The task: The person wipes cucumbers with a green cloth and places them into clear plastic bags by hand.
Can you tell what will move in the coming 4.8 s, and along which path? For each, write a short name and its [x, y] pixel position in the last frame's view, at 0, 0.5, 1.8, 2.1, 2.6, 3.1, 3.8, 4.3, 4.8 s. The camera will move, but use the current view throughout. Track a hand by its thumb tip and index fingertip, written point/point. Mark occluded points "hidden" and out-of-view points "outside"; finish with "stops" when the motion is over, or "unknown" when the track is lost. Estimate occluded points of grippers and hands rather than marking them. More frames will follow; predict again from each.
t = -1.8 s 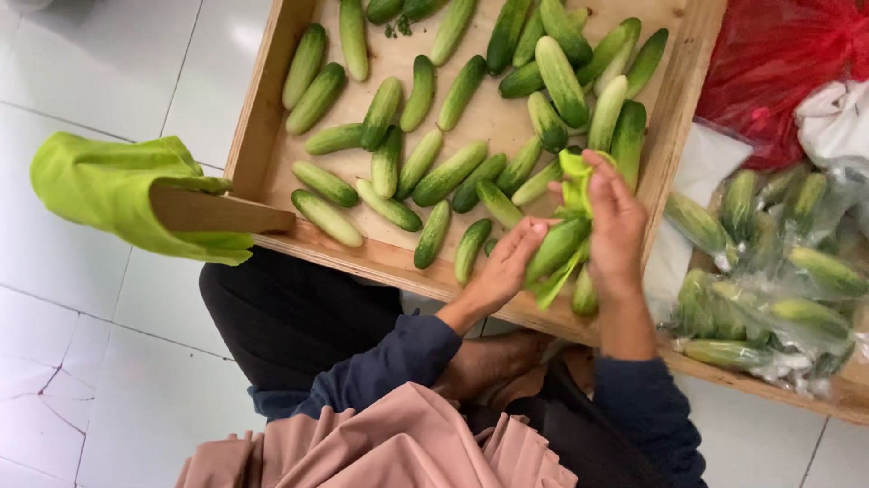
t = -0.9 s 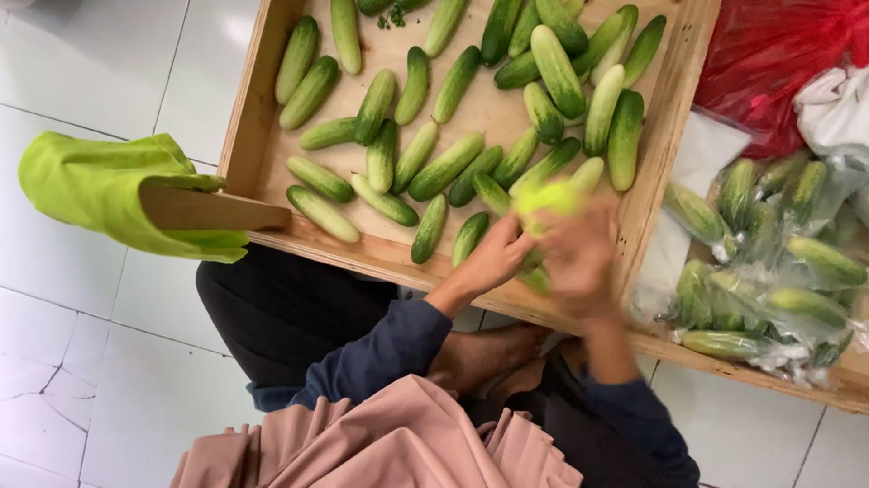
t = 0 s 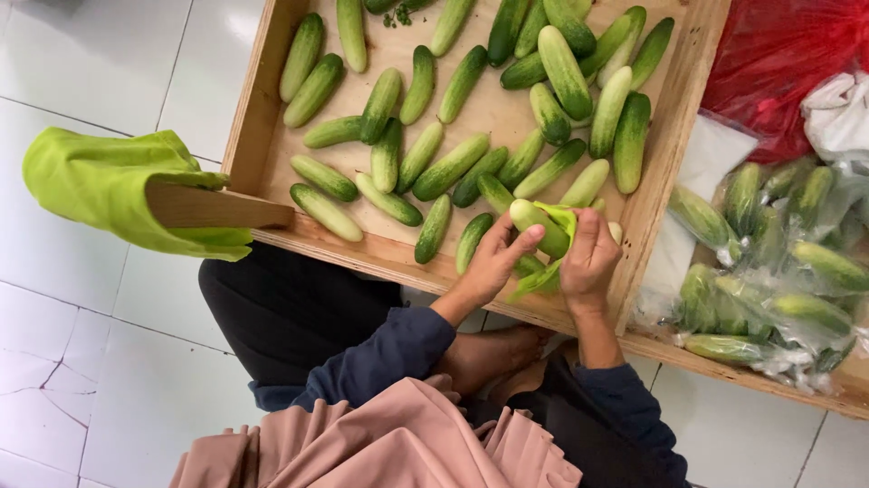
green cucumber: [539, 226] [509, 222] [512, 215] [515, 243] [531, 232] [534, 241] [532, 249] [546, 239] [531, 239]
small lime green cloth: [557, 237] [551, 212] [505, 215] [521, 203] [557, 204] [551, 193] [576, 205] [565, 227] [552, 233]
left hand: [543, 227]/[544, 223] [474, 187]/[525, 205] [487, 178]/[525, 176] [501, 201]/[534, 202] [530, 212]/[540, 193] [518, 199]/[539, 192] [540, 238]/[540, 202] [546, 259]/[552, 221] [537, 253]/[540, 216]
right hand: [595, 208]/[567, 211] [564, 225]/[560, 201] [497, 236]/[497, 202] [532, 204]/[538, 169] [562, 191]/[558, 180] [569, 197]/[580, 160] [597, 182]/[588, 162] [576, 213]/[570, 202] [558, 222]/[564, 211]

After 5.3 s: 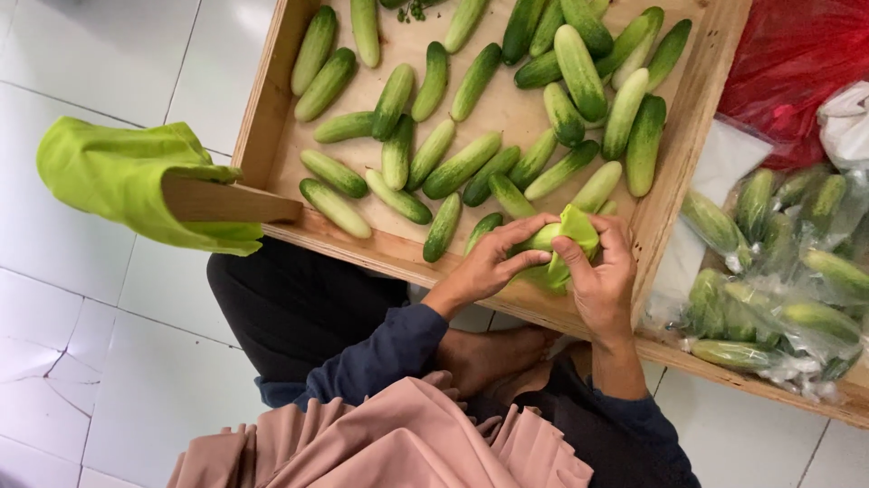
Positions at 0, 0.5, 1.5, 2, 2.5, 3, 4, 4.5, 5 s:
green cucumber: [546, 240] [550, 244] [517, 251] [527, 274] [562, 290] [579, 317] [665, 320] [656, 282] [676, 285]
small lime green cloth: [573, 237] [576, 247] [529, 203] [541, 220] [581, 260] [596, 281] [604, 268] stops
left hand: [550, 258]/[557, 216] [551, 262]/[560, 223] [499, 197]/[537, 205] [540, 245]/[544, 228] [580, 269]/[586, 255] [613, 289]/[599, 275] [662, 296]/[681, 272] [662, 288]/[680, 260] [655, 278]/[653, 274]
right hand: [555, 239]/[576, 217] [570, 238]/[574, 225] [525, 205]/[521, 178] [533, 211]/[538, 186] [589, 234]/[582, 216] [629, 254]/[614, 237] [646, 327]/[660, 319] [646, 293]/[661, 281] [656, 280]/[675, 282]

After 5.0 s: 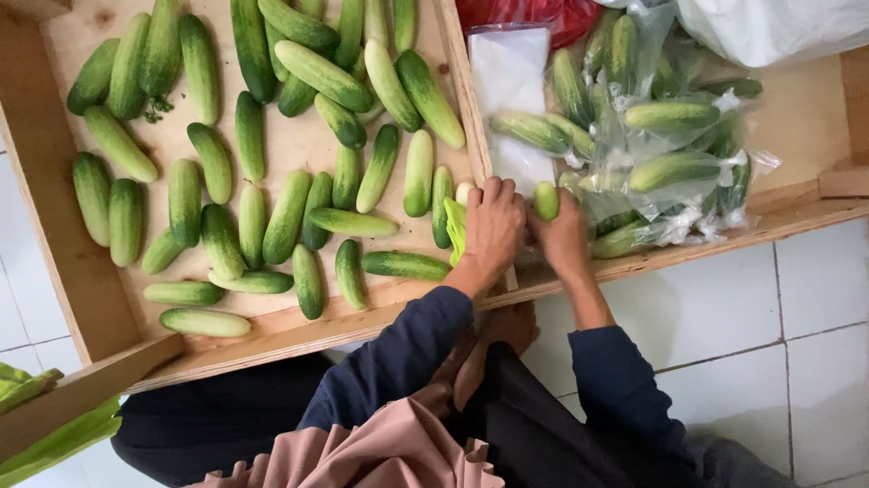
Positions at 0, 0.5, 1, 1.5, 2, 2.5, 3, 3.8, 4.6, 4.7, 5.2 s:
green cucumber: [546, 202] [519, 199] [554, 184] [637, 220] [502, 362] [381, 334] [382, 244] [432, 204] [429, 229] [434, 226] [439, 226]
clear plastic bag: [519, 142] [519, 142] [519, 160] [541, 198] [449, 319] [322, 270] [282, 341] [353, 275] [325, 298] [325, 295] [329, 288]
clear plastic bag: hidden hidden hidden hidden hidden [257, 286] [85, 452] [222, 312] [73, 393] stops
left hand: [518, 210]/[516, 207] [517, 218]/[512, 211] [509, 206]/[516, 173] [503, 194]/[509, 166] [465, 229]/[507, 257] [334, 245]/[291, 193] [314, 337]/[294, 237] [272, 264]/[254, 211] [353, 248]/[353, 242] [333, 251]/[340, 245] [164, 262]/[107, 250]
right hand: [525, 209]/[545, 199] [537, 213]/[526, 156] [538, 197]/[564, 137] [589, 229]/[613, 175] [467, 380]/[450, 352] [369, 358]/[345, 326] [359, 263]/[356, 240] [412, 220]/[416, 199] [398, 254]/[405, 219] [403, 250]/[412, 216] [409, 248]/[419, 217]

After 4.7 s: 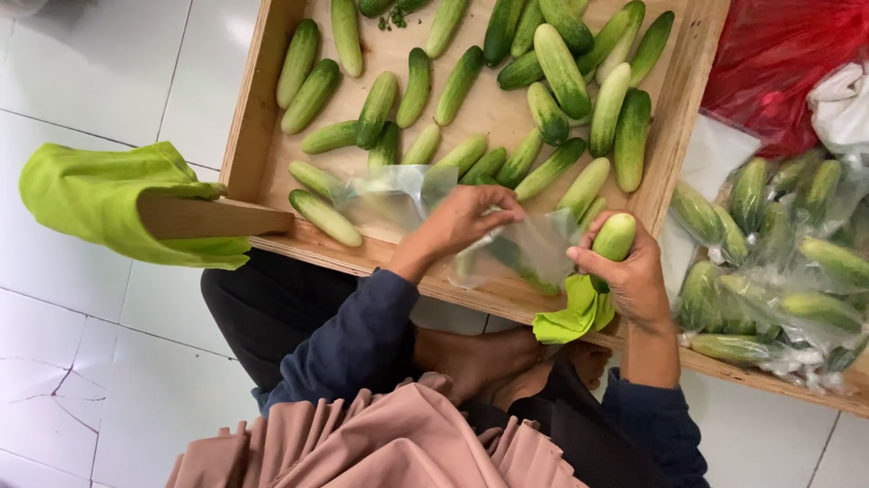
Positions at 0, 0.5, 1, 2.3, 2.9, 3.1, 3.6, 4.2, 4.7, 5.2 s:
green cucumber: [611, 245] [619, 248] [739, 265] [641, 252] [634, 242] [640, 235] [653, 256] [644, 263] [610, 251] [538, 240]
clear plastic bag: [519, 252] [521, 248] [592, 250] [562, 270] [552, 236] [550, 235] [543, 232] [540, 233] [555, 249] [534, 254]
left hand: [517, 219]/[521, 218] [357, 150]/[331, 114] [481, 259]/[504, 203] [562, 273]/[555, 272] [546, 250]/[523, 247] [541, 242]/[526, 245] [531, 239]/[522, 236] [530, 241]/[520, 238] [537, 239]/[552, 231] [534, 190]/[553, 201]
right hand: [567, 251]/[592, 227] [577, 252]/[603, 231] [665, 273]/[713, 242] [589, 268]/[605, 237] [585, 258]/[599, 224] [624, 261]/[640, 175] [647, 271]/[649, 231] [640, 274]/[632, 235] [599, 264]/[610, 224] [535, 227]/[551, 176]

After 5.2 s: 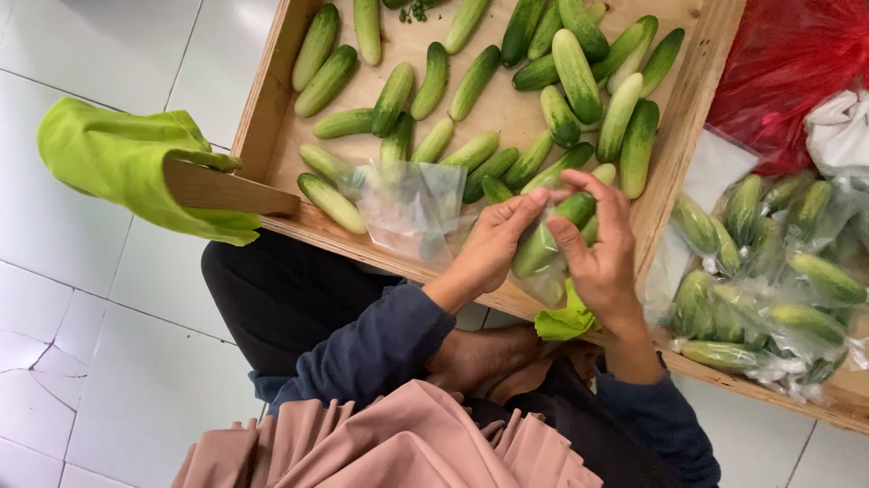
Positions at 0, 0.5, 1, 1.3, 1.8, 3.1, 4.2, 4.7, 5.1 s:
green cucumber: [554, 233] [520, 209] [549, 145] [529, 163] [503, 170] [525, 214] [495, 265] [473, 268] [483, 238]
clear plastic bag: [549, 247] [525, 221] [556, 148] [563, 125] [559, 99] [587, 129] [576, 170] [572, 209] [557, 172]
left hand: [552, 185]/[569, 197] [518, 144]/[543, 137] [521, 110]/[549, 92] [523, 71]/[565, 54] [521, 177]/[519, 46] [531, 227]/[552, 185] [505, 264]/[540, 221] [494, 291]/[513, 261] [501, 269]/[511, 220]
right hand: [555, 219]/[571, 171] [541, 208]/[556, 201] [528, 161]/[558, 108] [581, 115]/[554, 103] [662, 33]/[602, 69] [644, 133]/[639, 110] [511, 221]/[515, 209] [660, 149]/[667, 119] [509, 198]/[515, 189]

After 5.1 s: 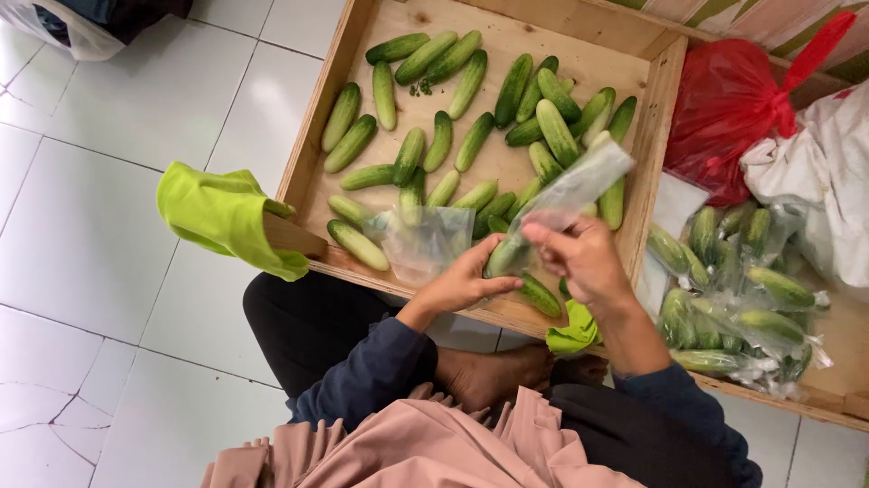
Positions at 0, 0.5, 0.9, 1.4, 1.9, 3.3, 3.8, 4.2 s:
green cucumber: [504, 260] [496, 297] [484, 307] [492, 289] [507, 235] [500, 253] [522, 259] [510, 262]
clear plastic bag: [559, 206] [530, 253] [526, 245] [524, 230] [457, 161] [477, 199] [513, 187] [497, 210]
left hand: [519, 286]/[523, 246] [538, 279]/[541, 276] [526, 277]/[522, 291] [521, 254]/[522, 279] [464, 172]/[481, 192] [464, 161]/[477, 186] [539, 222]/[542, 227] [492, 158]/[499, 183]
right hand: [526, 227]/[529, 219] [563, 208]/[567, 199] [562, 214]/[564, 186] [608, 178]/[603, 164] [502, 243]/[523, 228] [486, 284]/[504, 301] [494, 280]/[508, 282] [486, 293]/[498, 303]

